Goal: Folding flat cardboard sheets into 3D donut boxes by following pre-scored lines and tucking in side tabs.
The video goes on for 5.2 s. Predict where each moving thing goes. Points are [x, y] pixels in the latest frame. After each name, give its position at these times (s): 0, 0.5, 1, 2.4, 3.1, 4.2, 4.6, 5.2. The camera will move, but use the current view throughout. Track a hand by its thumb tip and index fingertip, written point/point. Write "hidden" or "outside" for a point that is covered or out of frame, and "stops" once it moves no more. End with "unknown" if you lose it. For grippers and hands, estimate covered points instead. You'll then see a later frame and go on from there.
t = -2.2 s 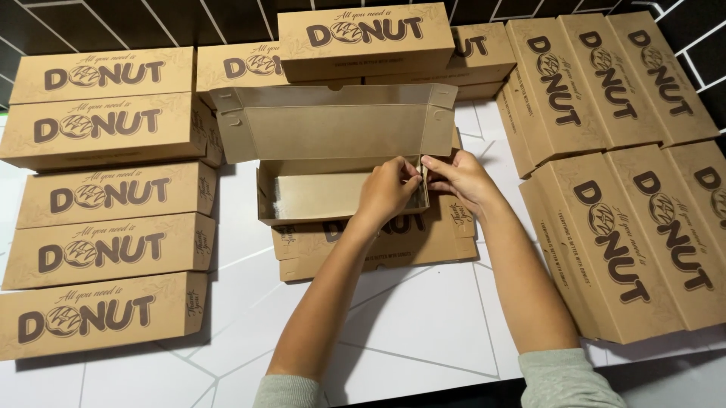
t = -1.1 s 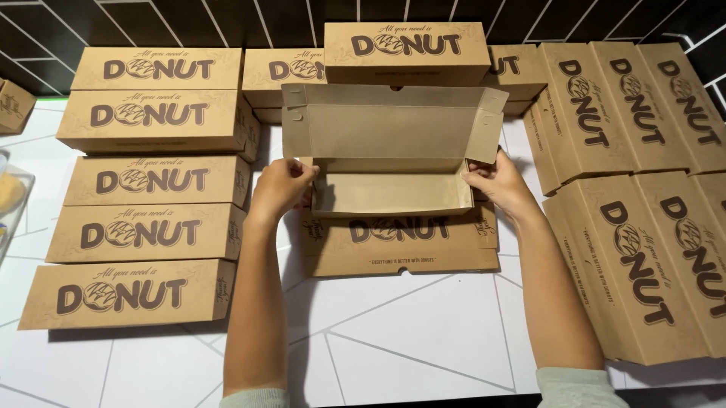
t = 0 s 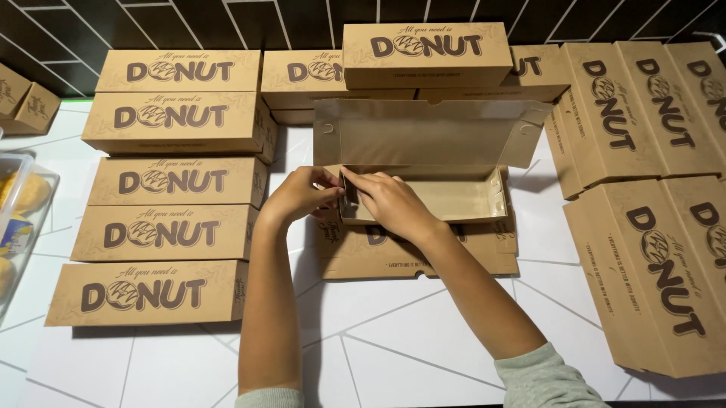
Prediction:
brown cardboard donut box: [424, 165] [425, 168] [427, 167] [344, 176] [342, 179] [346, 173] [390, 171] [442, 166]
left hand: [344, 198]/[340, 191] [344, 184]/[339, 191] [349, 182]/[337, 186] [427, 178]/[423, 175] [427, 181]/[420, 175] [423, 179]/[426, 173] [400, 177]/[423, 172] [351, 155]/[358, 145]
right hand: [364, 192]/[346, 174] [363, 198]/[344, 176] [369, 200]/[349, 179] [448, 176]/[447, 166] [442, 173]/[440, 166] [438, 185]/[438, 172] [482, 162]/[490, 160] [467, 148]/[473, 152]

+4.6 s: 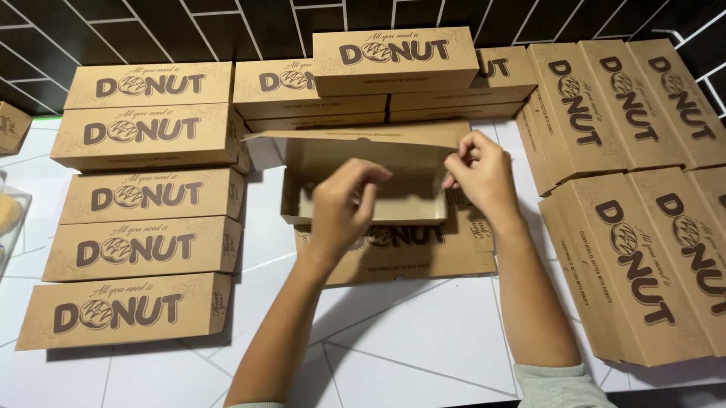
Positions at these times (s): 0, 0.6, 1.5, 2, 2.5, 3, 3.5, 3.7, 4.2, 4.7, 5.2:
brown cardboard donut box: [363, 177] [413, 170] [458, 174] [461, 172] [460, 171] [460, 172] [429, 178] [380, 178] [386, 181] [392, 188] [388, 166]
left hand: [368, 182]/[390, 177] [321, 163]/[327, 153] [359, 175]/[365, 167] [364, 181]/[368, 172] [371, 182]/[370, 176] [376, 189]/[372, 180] [343, 174]/[339, 151] [291, 164]/[286, 147] [291, 165]/[296, 145] [314, 205]/[319, 155] [308, 156]/[308, 141]
right hand: [452, 164]/[460, 161] [436, 151]/[443, 154] [385, 184]/[396, 178] [385, 185]/[394, 176] [386, 185]/[388, 170] [384, 184]/[388, 170] [379, 203]/[357, 180] [424, 190]/[409, 172] [488, 178]/[466, 151] [456, 205]/[451, 161] [463, 149]/[445, 142]

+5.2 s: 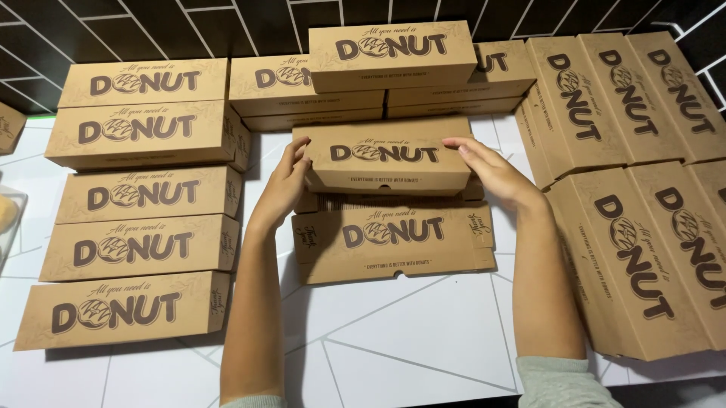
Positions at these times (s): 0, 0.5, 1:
left hand: [305, 153]/[305, 138] [315, 158]/[306, 146] [309, 154]/[293, 146]
right hand: [461, 144]/[444, 138] [453, 165]/[449, 137] [456, 184]/[452, 131]

